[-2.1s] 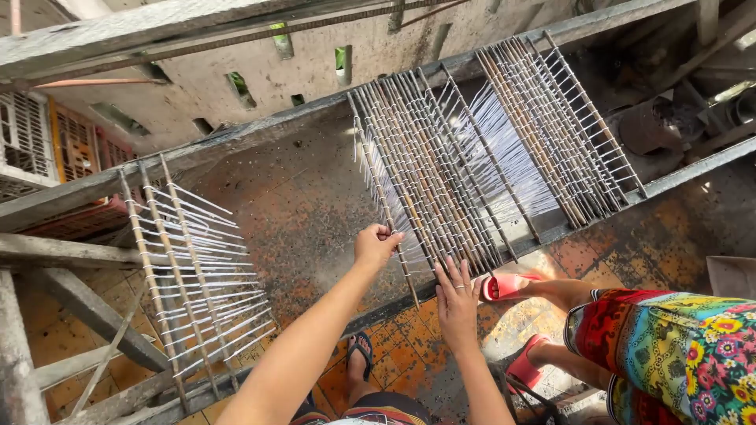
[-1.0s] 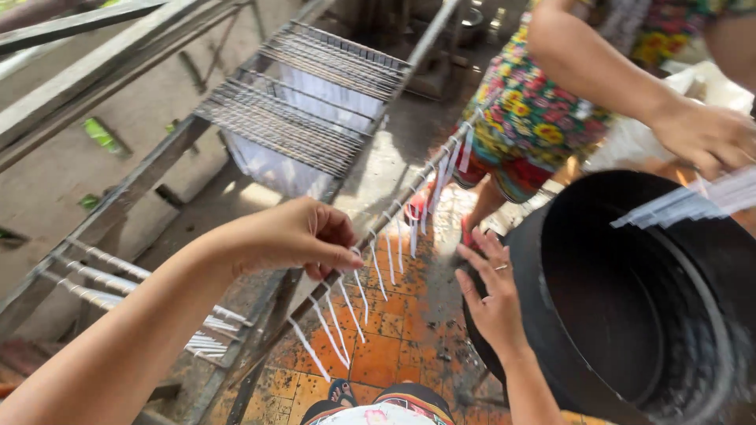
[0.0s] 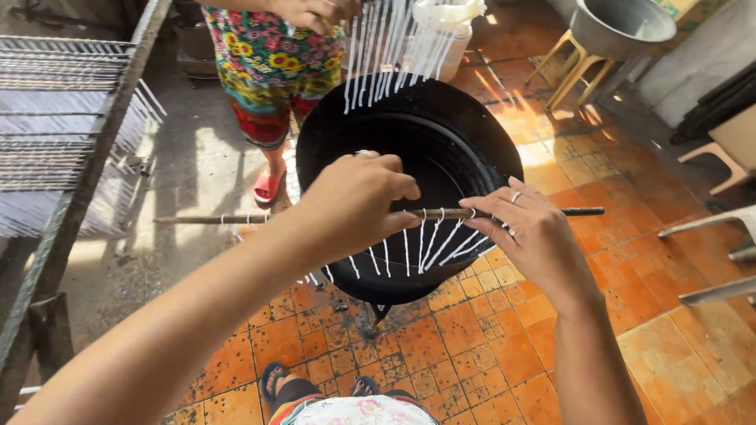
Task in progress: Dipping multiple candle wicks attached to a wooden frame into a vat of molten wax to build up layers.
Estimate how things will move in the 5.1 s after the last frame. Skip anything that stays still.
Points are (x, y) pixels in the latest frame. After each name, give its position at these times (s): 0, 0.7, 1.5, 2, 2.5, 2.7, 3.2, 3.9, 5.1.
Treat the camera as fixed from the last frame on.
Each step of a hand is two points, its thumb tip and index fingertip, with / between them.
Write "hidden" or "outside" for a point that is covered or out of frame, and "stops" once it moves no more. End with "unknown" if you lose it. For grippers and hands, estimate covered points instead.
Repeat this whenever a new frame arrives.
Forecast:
wooden rod with white candle wicks: (384, 216) (410, 137) (420, 113) (456, 109) (452, 143) (433, 166) (400, 187) (396, 216) (395, 212)
left hand: (412, 221)/(413, 203) (387, 136)/(378, 136) (405, 112)/(402, 112) (442, 111)/(440, 111) (442, 146)/(436, 145) (424, 171)/(420, 170) (379, 195)/(389, 190) (378, 220)/(385, 217) (378, 217)/(384, 213)
right hand: (463, 221)/(462, 208) (484, 152)/(484, 146) (510, 125)/(507, 122) (505, 115)/(503, 109) (527, 137)/(530, 124) (477, 187)/(476, 176) (446, 213)/(441, 206) (440, 217)/(435, 211) (437, 212)/(433, 208)

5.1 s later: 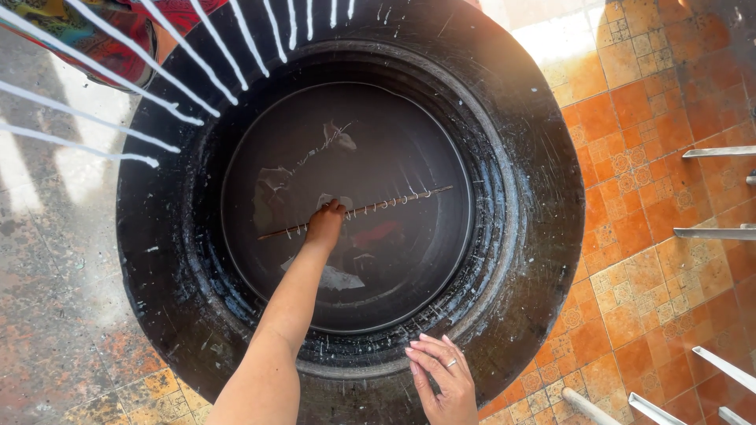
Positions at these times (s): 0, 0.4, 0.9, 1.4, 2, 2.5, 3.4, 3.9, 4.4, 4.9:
wooden rod with white candle wicks: (356, 211) (356, 224) (358, 244) outside outside outside outside outside outside outside
left hand: (331, 222)/(340, 213) (330, 233)/(340, 227) (337, 256)/(333, 251) outside outside outside outside outside outside outside
right hand: (413, 362)/(406, 350) (410, 366)/(405, 354) (506, 355)/(502, 340) outside outside outside outside outside/(399, 421) (386, 380)/(383, 334) outside

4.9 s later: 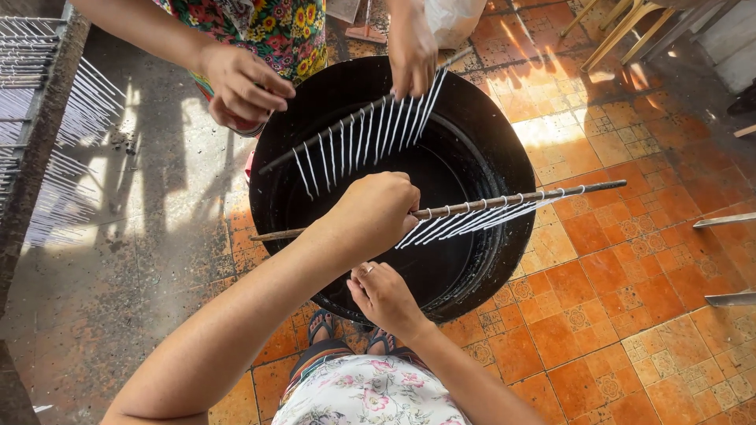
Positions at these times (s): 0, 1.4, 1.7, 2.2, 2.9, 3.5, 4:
wooden rod with white candle wicks: (437, 211) (382, 174) (379, 208) (381, 214) (381, 214) (385, 165) (400, 165)
left hand: (410, 216)/(411, 212) (365, 180)/(362, 179) (364, 214)/(364, 212) (363, 221)/(364, 219) (364, 221)/(364, 219) (367, 172)/(366, 167) (379, 171)/(380, 161)
right hand: (353, 283)/(340, 260) (411, 263)/(404, 264) (410, 261)/(422, 276) (413, 258)/(429, 266) (417, 248)/(418, 224) (466, 204)/(469, 177) (466, 176)/(463, 167)

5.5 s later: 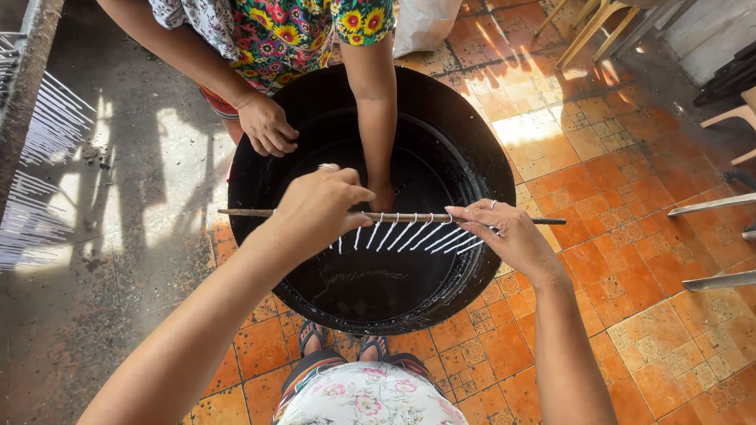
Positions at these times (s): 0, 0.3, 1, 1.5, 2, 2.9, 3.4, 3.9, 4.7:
wooden rod with white candle wicks: (390, 217) (391, 223) (377, 212) (361, 202) (363, 222) (357, 200) (369, 169) (385, 190) (384, 211)
left hand: (365, 221)/(367, 201) (384, 230)/(387, 218) (370, 216)/(370, 209) (346, 208)/(354, 205) (350, 228)/(358, 224) (347, 201)/(352, 201) (366, 176)/(361, 170) (379, 199)/(378, 187) (319, 220)/(321, 209)
right hand: (466, 225)/(449, 215) (463, 228)/(446, 219) (444, 243)/(435, 229) (409, 261)/(409, 262) (404, 269)/(403, 253) (400, 282)/(404, 278) (467, 191)/(463, 178) (447, 198)/(443, 183) (444, 210)/(436, 204)

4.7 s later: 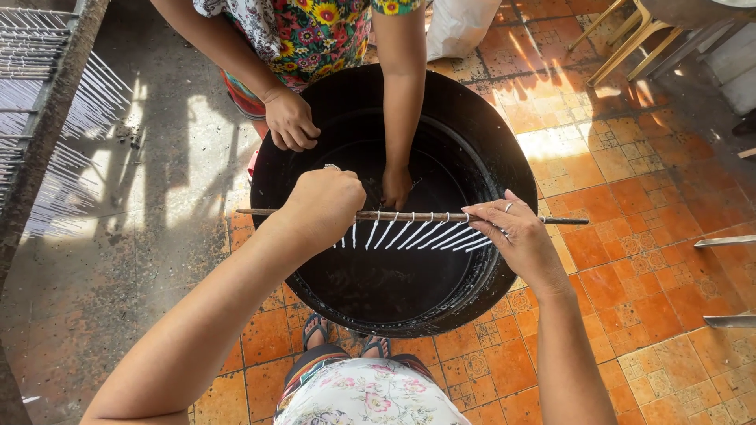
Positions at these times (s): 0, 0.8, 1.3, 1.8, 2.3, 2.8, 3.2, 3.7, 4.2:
wooden rod with white candle wicks: (410, 216) (414, 244) (391, 223) (380, 194) (375, 223) (374, 224) (373, 183) (380, 148) (403, 191)
left hand: (343, 219)/(346, 209) (407, 252)/(408, 240) (390, 227)/(389, 223) (367, 203)/(378, 195) (365, 228)/(373, 221) (363, 230)/(372, 223) (373, 186)/(372, 183) (385, 155)/(386, 146) (403, 197)/(409, 185)
right hand: (472, 221)/(464, 214) (461, 248)/(454, 238) (501, 316)/(482, 331) (468, 249)/(457, 237) (423, 274)/(424, 279) (419, 279)/(420, 267) (421, 281)/(420, 268) (469, 190)/(471, 177) (464, 202)/(463, 188)

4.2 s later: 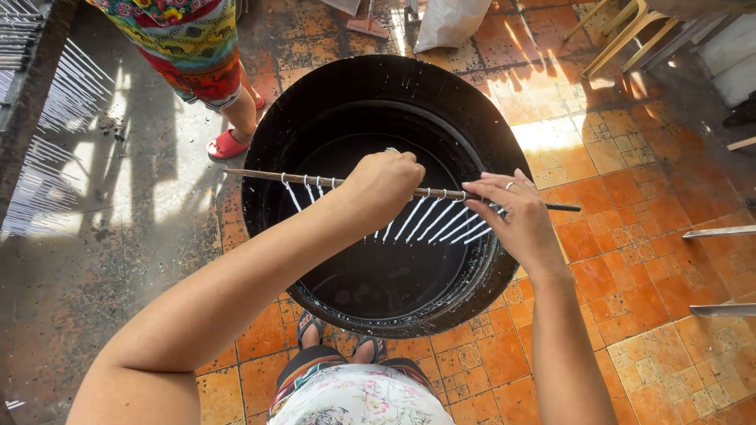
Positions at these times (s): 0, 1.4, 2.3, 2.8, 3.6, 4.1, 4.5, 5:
wooden rod with white candle wicks: (402, 191) (369, 169) (376, 229) (393, 208) (406, 215) (410, 215) (411, 211) (382, 205)
left hand: (402, 197)/(407, 185) (359, 173)/(367, 170) (374, 230)/(379, 229) (391, 210)/(391, 204) (392, 225)/(388, 203) (345, 228)/(345, 210) (339, 221)/(338, 206) (351, 225)/(343, 197)
right hand: (465, 204)/(463, 188) (416, 272)/(415, 272) (423, 268)/(422, 265) (438, 218)/(435, 199) (452, 219)/(440, 209) (456, 219)/(445, 209) (458, 213)/(445, 204) (438, 209)/(421, 190)

